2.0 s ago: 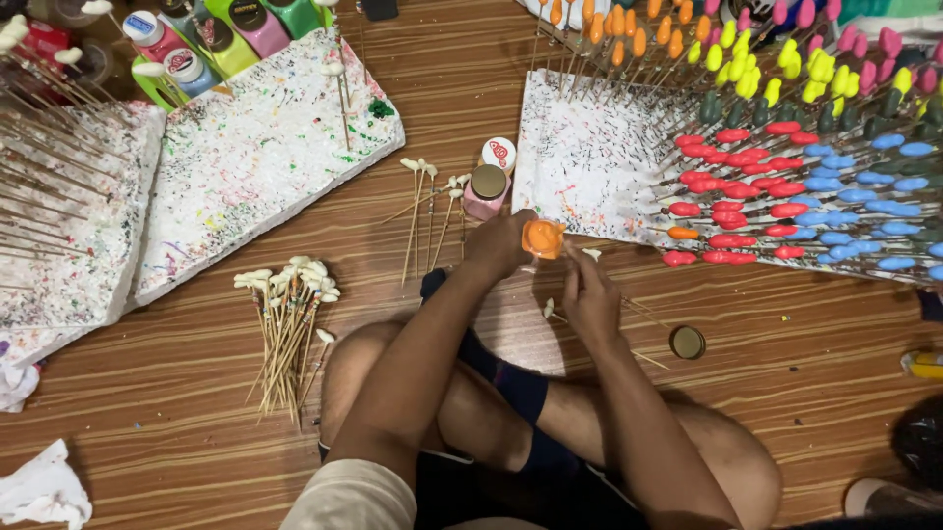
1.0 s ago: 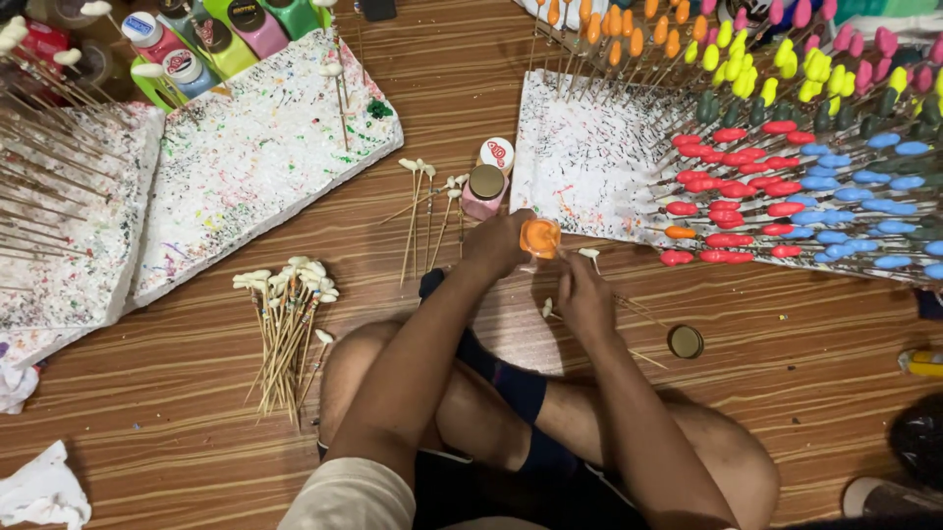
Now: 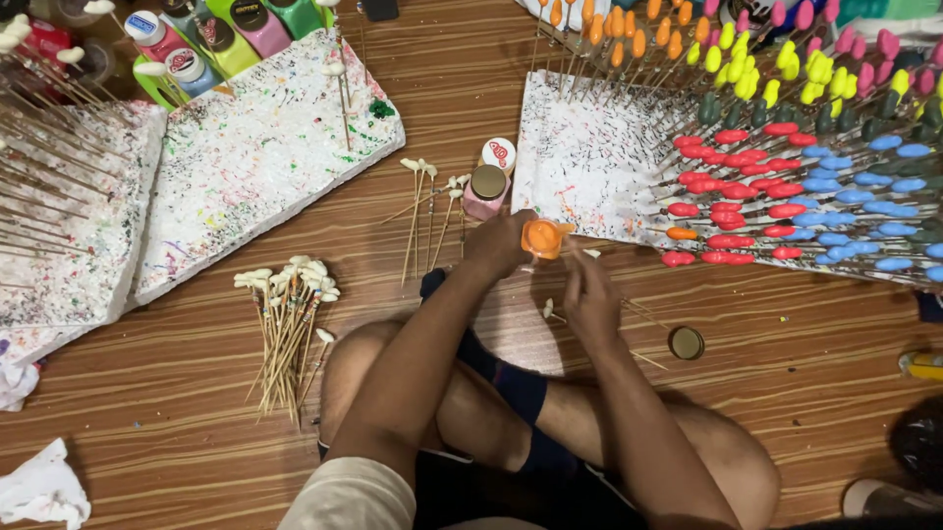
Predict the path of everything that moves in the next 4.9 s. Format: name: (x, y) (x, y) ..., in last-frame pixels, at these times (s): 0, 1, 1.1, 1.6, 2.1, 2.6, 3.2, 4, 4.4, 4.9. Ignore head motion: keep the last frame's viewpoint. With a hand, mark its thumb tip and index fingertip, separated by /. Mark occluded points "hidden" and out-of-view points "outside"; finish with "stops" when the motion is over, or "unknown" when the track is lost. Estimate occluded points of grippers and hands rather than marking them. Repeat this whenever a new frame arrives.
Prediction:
wooden skewer with small molded tip: (564, 228) (566, 230) (568, 229) (548, 238) (565, 231) (546, 241) (551, 238) (550, 238) (595, 238) (619, 250)
left hand: (528, 259)/(534, 226) (528, 257)/(535, 223) (528, 258)/(535, 223) (527, 258)/(533, 222) (528, 259)/(535, 225) (529, 259)/(536, 226) (529, 260)/(536, 225) (528, 259)/(533, 225) (552, 255)/(560, 241) (591, 262)/(596, 257)
right hand: (574, 265)/(565, 247) (574, 265)/(570, 249) (575, 265)/(572, 250) (572, 271)/(562, 252) (570, 266)/(568, 252) (561, 272)/(559, 252) (567, 266)/(563, 247) (561, 271)/(555, 245) (598, 260)/(599, 247) (605, 258)/(603, 246)

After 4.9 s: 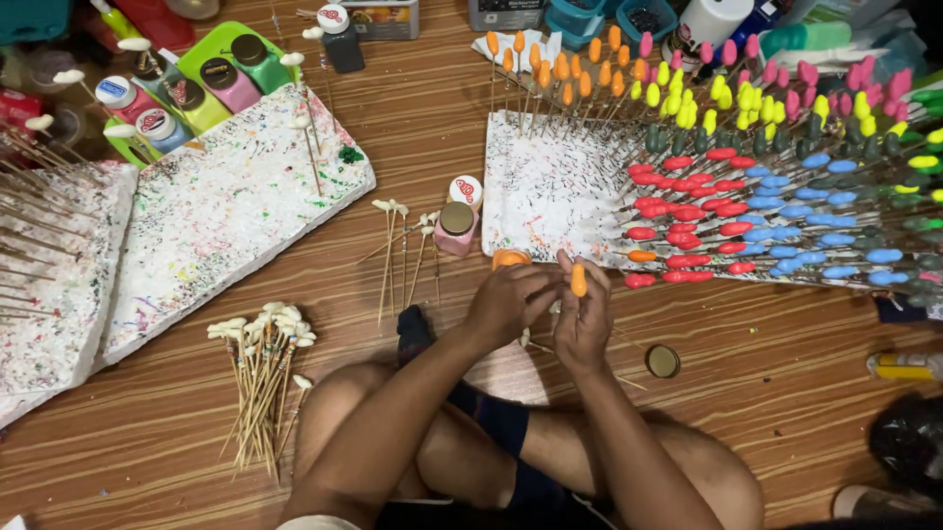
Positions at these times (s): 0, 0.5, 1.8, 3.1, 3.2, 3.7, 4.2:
wooden skewer with small molded tip: (579, 280) (547, 223) (520, 86) (516, 89) (515, 91) (515, 81) (515, 81)
left hand: (557, 291)/(562, 285) (537, 255)/(538, 245) (514, 120)/(512, 117) (508, 125)/(510, 126) (508, 127)/(510, 125) (491, 165)/(492, 156) (493, 294)/(495, 272)
right hand: (569, 288)/(566, 276) (569, 268)/(574, 244) (545, 252)/(553, 235) (544, 253)/(552, 236) (543, 254)/(551, 237) (550, 261)/(553, 243) (599, 313)/(600, 293)

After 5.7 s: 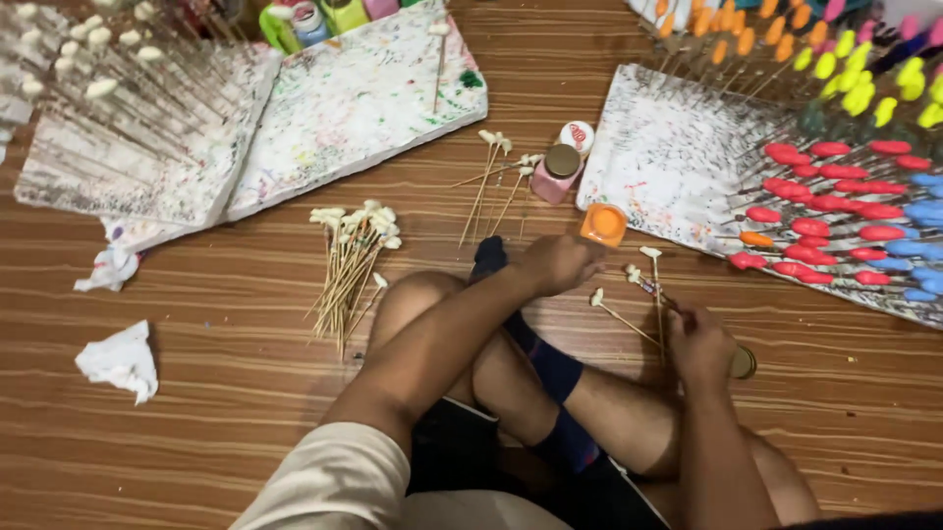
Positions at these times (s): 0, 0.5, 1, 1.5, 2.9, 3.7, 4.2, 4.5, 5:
wooden skewer with small molded tip: (650, 252) (650, 252) (656, 250) (657, 251) (672, 235) (665, 229) (623, 205) (648, 222) (632, 198)
left hand: (598, 267)/(597, 264) (612, 271)/(618, 262) (611, 271)/(611, 270) (613, 272)/(610, 269) (649, 262)/(658, 258) (652, 249)/(656, 252) (615, 213)/(628, 222) (639, 242)/(650, 247) (620, 289)/(613, 299)
right hand: (675, 316)/(686, 313) (674, 284)/(684, 279) (661, 284)/(665, 281) (665, 283)/(669, 283) (654, 266)/(661, 264) (641, 279)/(649, 272) (630, 257)/(631, 244) (694, 248)/(682, 237) (671, 245)/(658, 240)

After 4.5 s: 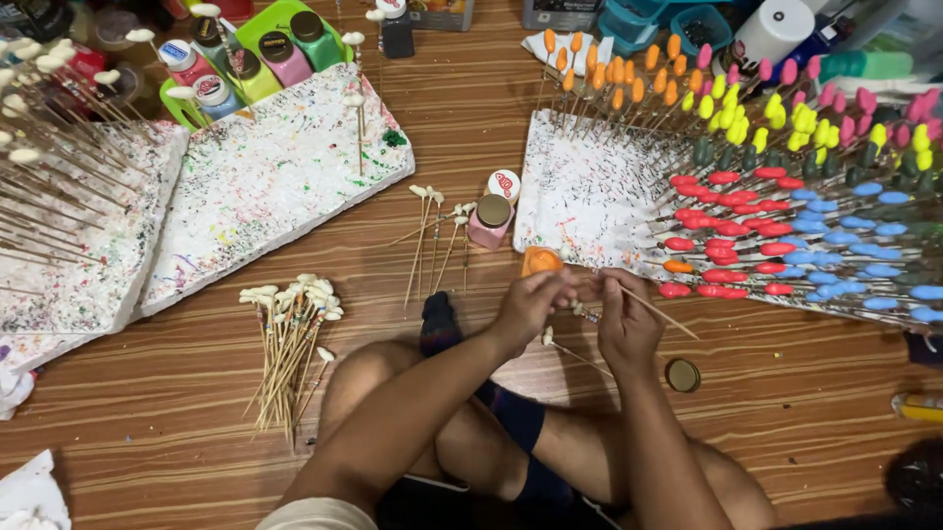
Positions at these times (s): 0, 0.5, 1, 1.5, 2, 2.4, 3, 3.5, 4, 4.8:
wooden skewer with small molded tip: (567, 272) (551, 266) (538, 269) (543, 272) (545, 274) (543, 274) (542, 269) (545, 267) (544, 266) (551, 258)
left hand: (567, 276)/(578, 279) (557, 321)/(551, 329) (518, 311)/(501, 298) (532, 312)/(509, 299) (538, 322)/(517, 321) (544, 329)/(533, 338) (550, 293)/(556, 297) (561, 286)/(567, 287) (560, 290)/(564, 286) (534, 285)/(526, 251)
right hand: (615, 281)/(603, 271) (594, 279)/(583, 275) (572, 279)/(563, 276) (562, 280)/(554, 279) (564, 283)/(557, 282) (567, 282)/(558, 285) (577, 284)/(568, 282) (589, 311)/(574, 307) (564, 306)/(560, 278) (568, 296)/(558, 276)

